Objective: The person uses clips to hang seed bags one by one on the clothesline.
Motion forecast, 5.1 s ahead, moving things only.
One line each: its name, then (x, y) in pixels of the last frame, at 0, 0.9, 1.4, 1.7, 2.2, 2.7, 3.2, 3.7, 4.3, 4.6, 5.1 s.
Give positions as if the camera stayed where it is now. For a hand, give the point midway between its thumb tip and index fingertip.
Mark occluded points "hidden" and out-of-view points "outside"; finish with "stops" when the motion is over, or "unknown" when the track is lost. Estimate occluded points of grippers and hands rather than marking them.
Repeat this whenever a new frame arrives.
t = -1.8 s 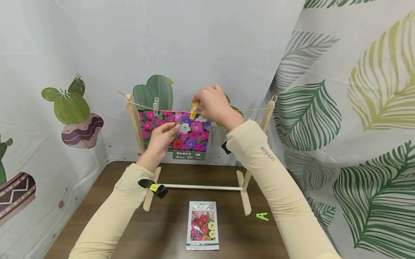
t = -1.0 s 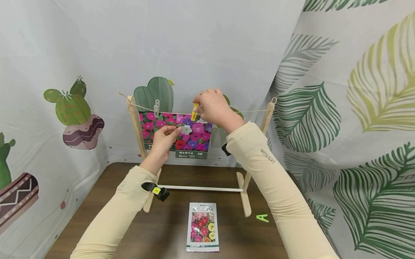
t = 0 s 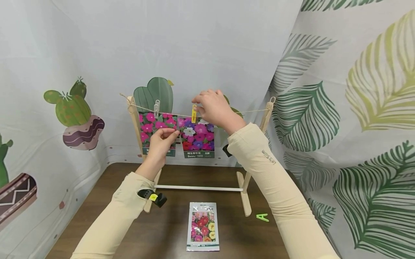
left hand: (177, 131) (171, 135) (168, 143) (169, 151) (174, 167) (181, 180) (185, 192) (188, 203) (189, 212) (190, 215) (193, 218)
right hand: (193, 106) (208, 110) (227, 121) (238, 129) (258, 147) (269, 169) (273, 188) (271, 196) (266, 204) (263, 207) (260, 213)

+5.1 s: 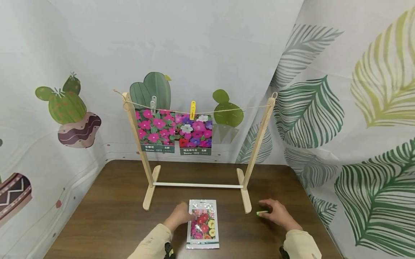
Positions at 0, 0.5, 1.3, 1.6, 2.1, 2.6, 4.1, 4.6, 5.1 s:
white-bordered flower seed bag: (203, 224) (203, 224) (203, 225) (205, 226) (205, 225) (204, 223) (205, 213) (204, 208) (205, 202)
green clip: (262, 213) (262, 213) (263, 213) (263, 213) (263, 213) (265, 210) (268, 205) (269, 201) (269, 195)
left hand: (192, 216) (194, 215) (196, 215) (197, 217) (197, 217) (196, 214) (198, 202) (198, 197) (198, 190)
right hand: (260, 210) (259, 214) (260, 215) (262, 216) (264, 217) (266, 213) (269, 204) (269, 199) (269, 194)

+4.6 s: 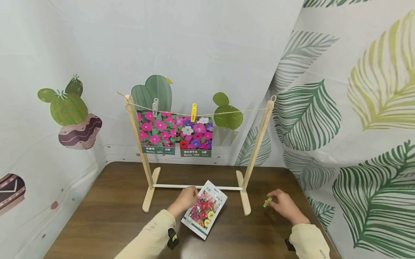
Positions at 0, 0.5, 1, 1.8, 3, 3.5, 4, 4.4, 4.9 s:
white-bordered flower seed bag: (204, 209) (205, 203) (206, 196) (210, 179) (219, 159) (222, 155) (223, 151) (227, 146) (230, 142)
green clip: (268, 202) (268, 197) (268, 189) (269, 179) (267, 155) (262, 142) (260, 134) (257, 125) (250, 113)
left hand: (198, 198) (198, 192) (198, 186) (200, 170) (206, 152) (209, 148) (210, 145) (213, 142) (215, 139)
right hand: (268, 201) (268, 196) (269, 189) (269, 179) (266, 155) (262, 142) (261, 134) (258, 125) (253, 112)

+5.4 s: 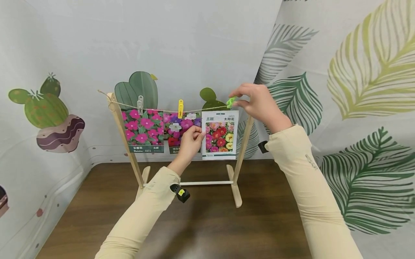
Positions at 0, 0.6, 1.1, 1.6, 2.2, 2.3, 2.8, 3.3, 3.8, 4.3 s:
green clip: (231, 102) (227, 103) (226, 106) (224, 107) (223, 107) (223, 107) (223, 107) (222, 108) (223, 108) hidden
right hand: (232, 101) (227, 102) (225, 104) (223, 106) stops

